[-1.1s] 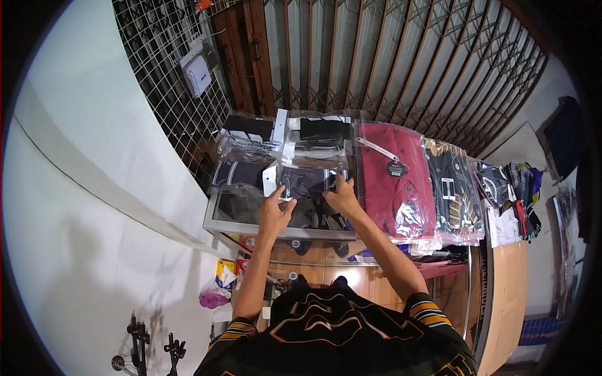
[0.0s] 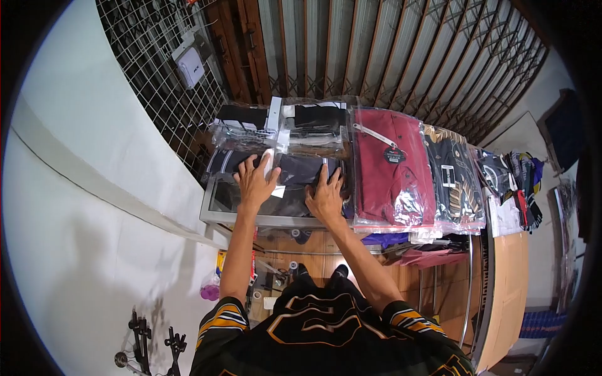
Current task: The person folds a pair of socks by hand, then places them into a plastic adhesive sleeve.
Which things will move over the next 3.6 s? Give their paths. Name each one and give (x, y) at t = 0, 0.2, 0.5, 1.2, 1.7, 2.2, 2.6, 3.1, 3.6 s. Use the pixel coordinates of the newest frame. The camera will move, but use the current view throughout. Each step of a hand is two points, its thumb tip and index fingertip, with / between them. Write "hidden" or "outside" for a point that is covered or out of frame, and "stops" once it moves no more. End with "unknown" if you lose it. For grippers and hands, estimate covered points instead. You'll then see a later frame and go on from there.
left hand: (277, 171)/(268, 157) (280, 197)/(266, 165) (280, 192)/(264, 165) (286, 197)/(265, 168) (396, 254)/(395, 246) (475, 295)/(478, 289) (494, 293)/(496, 288) (518, 263)/(519, 261) (528, 230)/(529, 224)
right hand: (308, 190)/(328, 165) (308, 189)/(329, 165) (302, 188)/(329, 165) (300, 204)/(321, 177) (377, 278)/(374, 269) (460, 304)/(462, 300) (487, 311)/(488, 309) (506, 300)/(510, 306) (510, 295)/(513, 304)

